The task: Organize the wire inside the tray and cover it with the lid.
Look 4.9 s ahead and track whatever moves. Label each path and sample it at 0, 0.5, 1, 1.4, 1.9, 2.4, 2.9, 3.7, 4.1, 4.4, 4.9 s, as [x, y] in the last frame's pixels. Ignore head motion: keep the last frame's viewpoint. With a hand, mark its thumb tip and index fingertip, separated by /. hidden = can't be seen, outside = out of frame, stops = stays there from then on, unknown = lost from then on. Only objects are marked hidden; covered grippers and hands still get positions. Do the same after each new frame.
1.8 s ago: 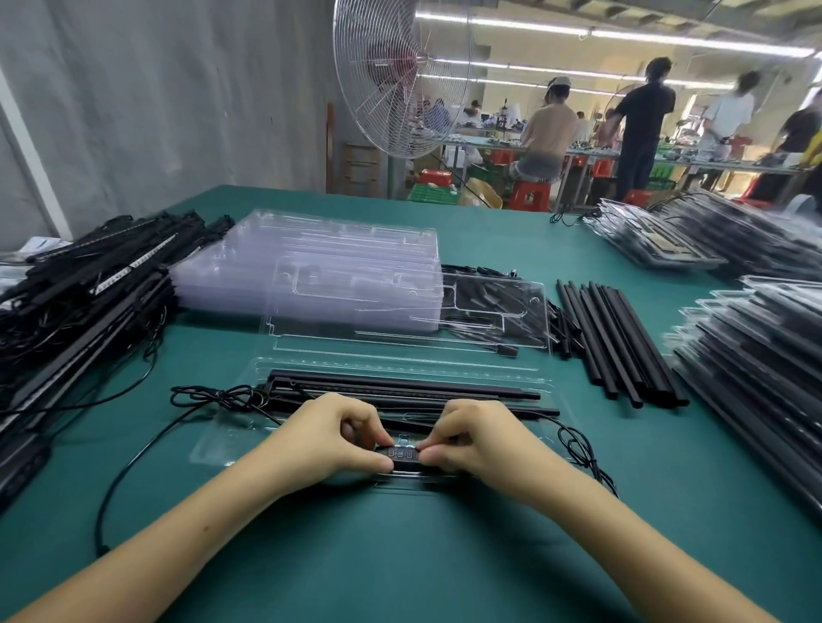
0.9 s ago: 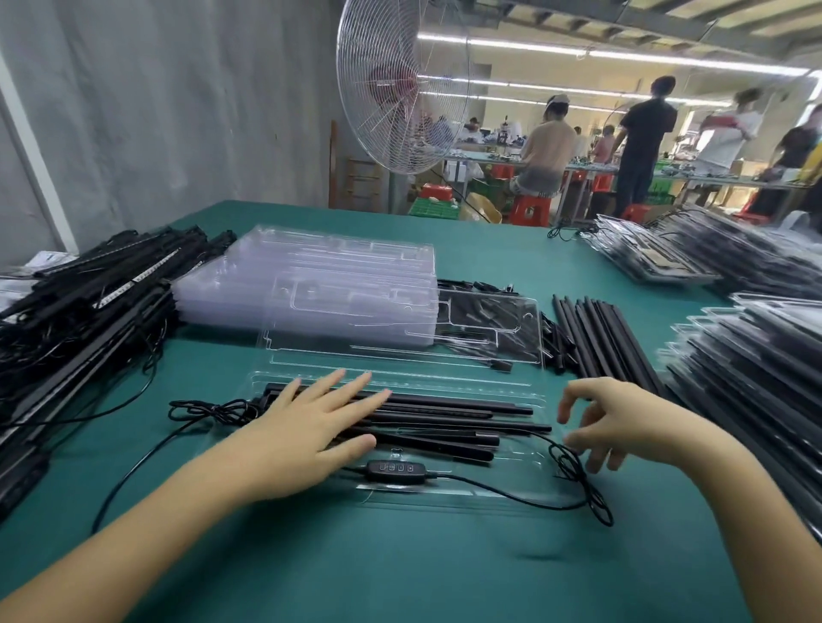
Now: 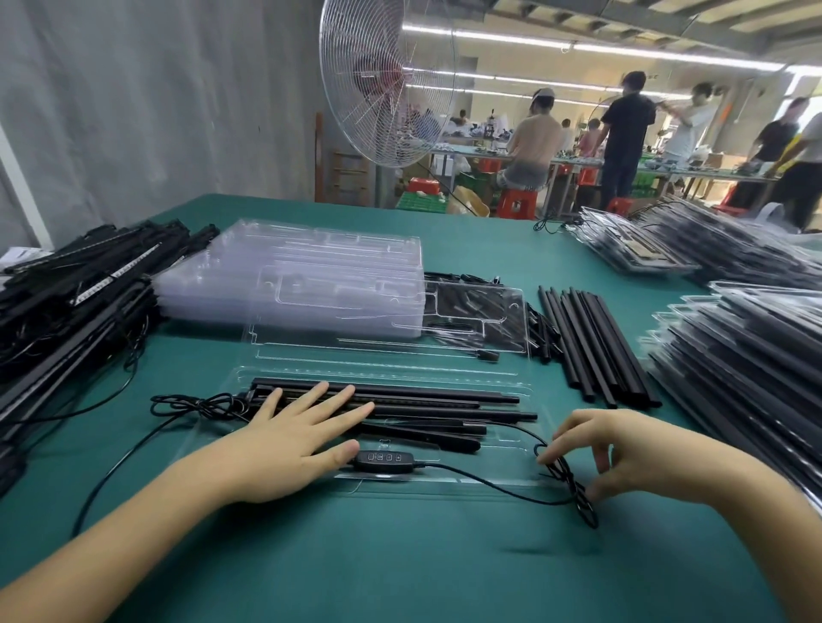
left hand: [356, 446]/[375, 400] [443, 450]/[443, 437] [475, 452]/[468, 437] [460, 442]/[470, 446] [407, 406]/[421, 405] [406, 414]/[417, 404] [437, 420]/[418, 406] [475, 451]/[421, 396] [470, 451]/[422, 402] [471, 449]/[429, 396] [471, 443]/[444, 397]
right hand: [574, 497]/[530, 466] [538, 478]/[537, 457] [520, 449]/[524, 427] [494, 435]/[464, 398] [481, 459]/[461, 430] [490, 466]/[465, 425] [479, 472]/[492, 461] [496, 434]/[484, 434] [499, 459]/[499, 448] [496, 463]/[483, 412] [496, 466]/[485, 420]

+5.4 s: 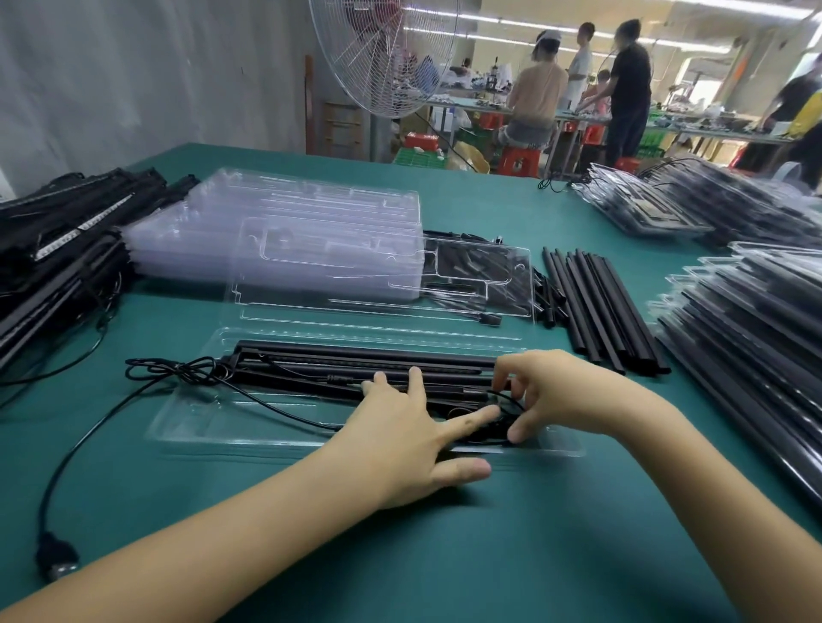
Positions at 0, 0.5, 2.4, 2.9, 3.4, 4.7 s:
clear plastic lid: [383, 270] [383, 270] [383, 270] [383, 270] [383, 270] [377, 372]
right hand: [501, 435]/[488, 390] [482, 427]/[487, 388] [169, 333]/[203, 322] [138, 373]/[139, 367] [430, 210]/[441, 202] [525, 390]/[522, 392]

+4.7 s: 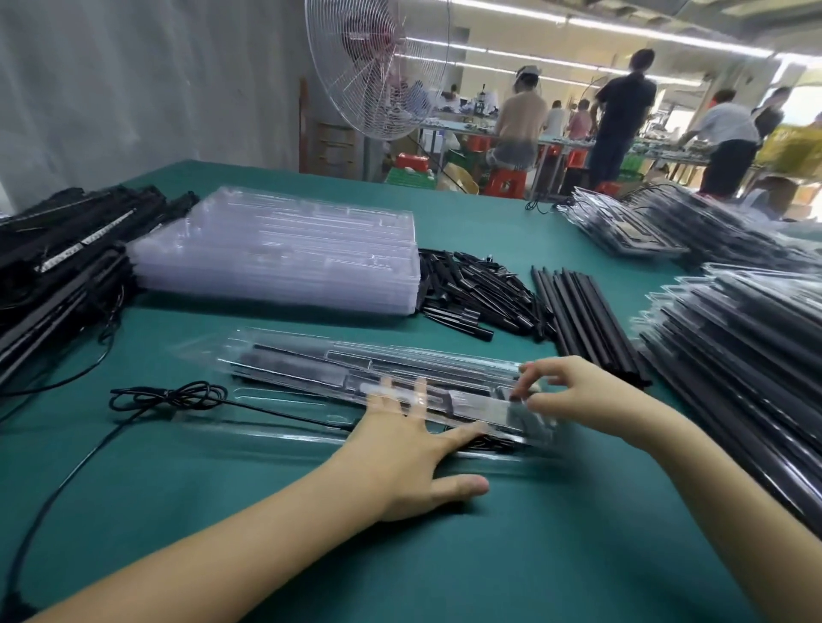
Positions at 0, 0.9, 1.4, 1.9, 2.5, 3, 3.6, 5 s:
clear plastic tray: [366, 405] [366, 405] [366, 405] [366, 405] [366, 405] [371, 407] [358, 394] [351, 384]
clear plastic lid: [379, 383] [362, 395] [370, 400] [372, 401] [366, 400] [374, 401] [361, 387] [352, 379]
black USB cable with inline controller: [379, 430] [388, 434] [388, 434] [388, 434] [388, 434] [386, 437] [381, 416] [369, 409]
bunch of black light bars and rods: [375, 384] [375, 384] [375, 384] [375, 384] [375, 384] [378, 382] [365, 370] [357, 360]
left hand: [483, 483]/[489, 417] [398, 374]/[428, 334] [377, 419]/[388, 360] [381, 413]/[403, 368] [382, 413]/[401, 373] [373, 423]/[401, 378] [371, 397]/[387, 355] [359, 388]/[375, 350]
right hand: [518, 401]/[515, 402] [513, 386]/[508, 361] [507, 396]/[493, 392] [512, 424]/[476, 420] [543, 400]/[516, 398] [545, 440]/[555, 425] [548, 413]/[520, 377] [523, 407]/[523, 402]

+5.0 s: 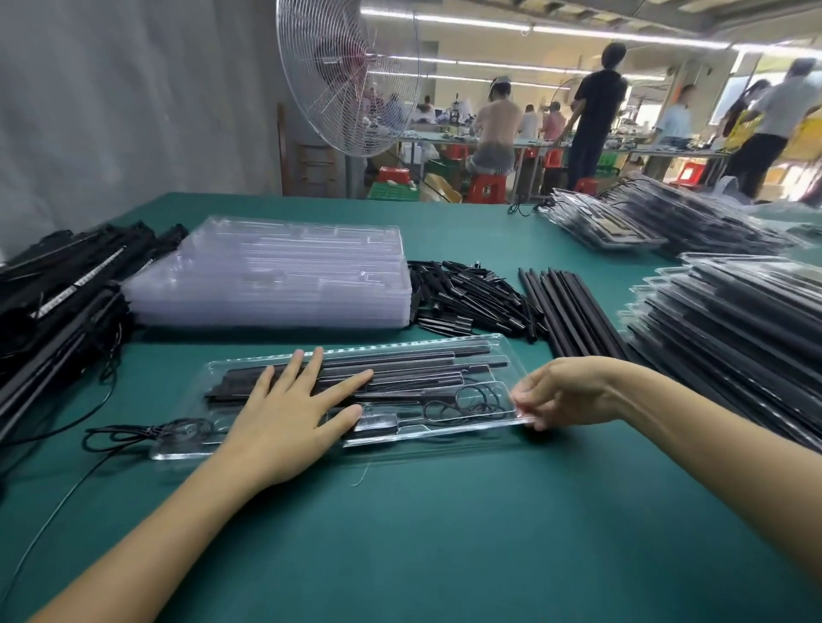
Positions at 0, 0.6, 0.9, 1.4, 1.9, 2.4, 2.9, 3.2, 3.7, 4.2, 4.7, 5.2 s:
clear plastic tray: [353, 401] [352, 399] [349, 401] [347, 400] [345, 397] [355, 393] [351, 384] [356, 385] [369, 383] [365, 377] [375, 376] [379, 370]
clear plastic lid: [353, 396] [353, 393] [350, 395] [348, 395] [345, 392] [354, 388] [350, 379] [354, 380] [368, 377] [364, 371] [373, 370] [378, 364]
black USB cable with inline controller: [372, 424] [372, 421] [370, 423] [371, 423] [369, 419] [368, 415] [359, 409] [359, 406] [363, 405] stops
bunch of black light bars and rods: [357, 378] [355, 376] [351, 377] [352, 377] [350, 374] [356, 371] [352, 361] [358, 361] [370, 358] [367, 352] [374, 355] [378, 351]
left hand: [361, 404]/[374, 366] [359, 404]/[370, 362] [360, 405]/[371, 365] [360, 403]/[371, 365] [350, 393]/[364, 361] [359, 428]/[401, 481] [359, 384]/[357, 392] [368, 386]/[356, 388] [362, 390]/[354, 384] [365, 384]/[359, 390] [368, 390]/[366, 390] [367, 387]/[367, 383]
right hand: [521, 408]/[521, 403] [534, 402]/[520, 402] [520, 406]/[516, 410] [522, 402]/[515, 405] [501, 384]/[506, 393] [507, 389]/[511, 384] [502, 393]/[510, 379] [500, 395]/[508, 381] [504, 388]/[513, 378] [509, 384]/[517, 377] [510, 377]/[516, 372] [513, 370]/[523, 366]

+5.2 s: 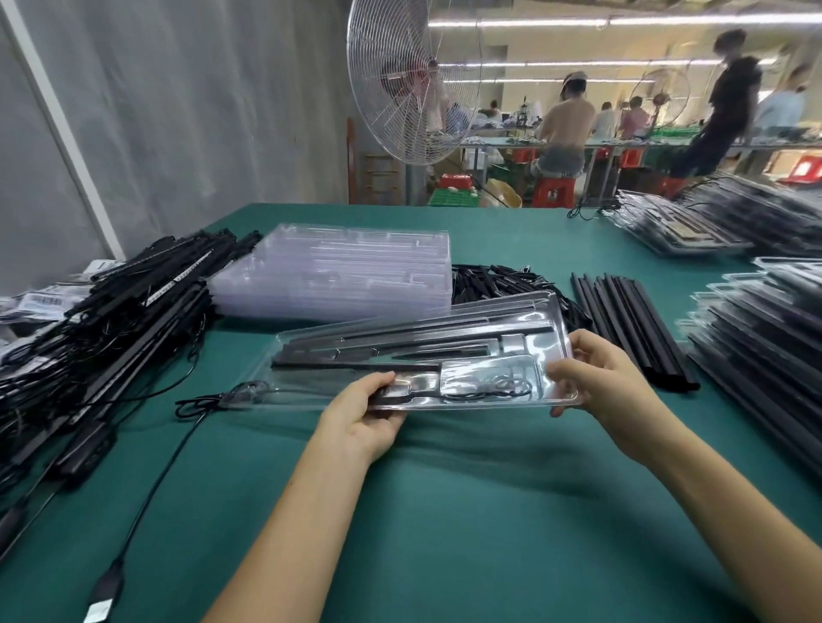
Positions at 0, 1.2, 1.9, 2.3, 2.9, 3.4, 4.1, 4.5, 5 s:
clear plastic tray: [411, 362] [409, 362] [409, 362] [411, 360] [417, 372] [420, 390] stops
clear plastic lid: [411, 357] [409, 357] [409, 356] [411, 355] [417, 367] [420, 386] stops
black USB cable with inline controller: [397, 390] [403, 388] [406, 387] [406, 388] [419, 385] [423, 408] stops
bunch of black light bars and rods: [411, 344] [409, 344] [409, 344] [411, 343] [420, 358] [423, 372] stops
left hand: [402, 379]/[402, 375] [406, 377]/[404, 376] [408, 378]/[406, 376] [406, 379]/[406, 375] [405, 376]/[417, 377] [390, 412]/[390, 459] [371, 382]/[376, 343] stops
right hand: [543, 370]/[553, 367] [546, 368]/[551, 367] [548, 367]/[557, 365] [549, 365]/[563, 366] [553, 379]/[550, 380] [572, 379]/[596, 395] [520, 390]/[517, 363] [474, 364]/[478, 338] [513, 336]/[518, 365]

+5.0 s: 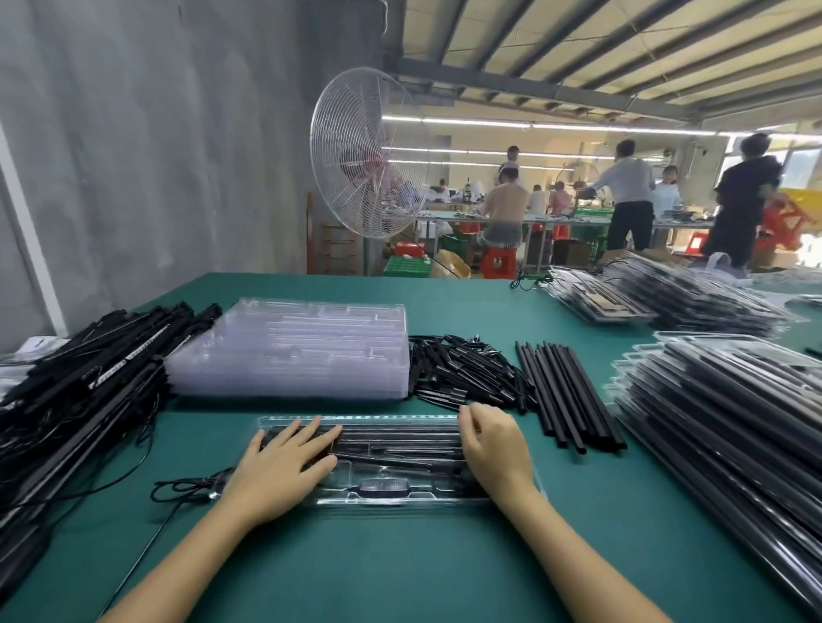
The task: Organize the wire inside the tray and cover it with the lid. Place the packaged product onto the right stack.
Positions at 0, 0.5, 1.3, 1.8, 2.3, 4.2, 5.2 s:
clear plastic tray: [379, 464] [379, 464] [370, 430] [366, 432] [412, 401] outside outside
clear plastic lid: [379, 459] [379, 459] [370, 425] [366, 427] [413, 396] outside outside
black USB cable with inline controller: [383, 487] [383, 487] [376, 462] [378, 458] [430, 413] outside outside
bunch of black light bars and rods: [383, 444] [383, 444] [374, 409] [365, 411] [405, 383] outside [815, 399]
left hand: [336, 453]/[342, 418] [231, 440]/[229, 442] [234, 408]/[233, 403] [238, 449]/[249, 418] [326, 423]/[352, 424] [415, 506]/[420, 522] [418, 510]/[426, 526]
right hand: [466, 408]/[472, 435] [519, 440]/[518, 441] [506, 474]/[491, 400] [496, 434]/[491, 400] [509, 377]/[477, 383] outside [747, 391]/[786, 381]

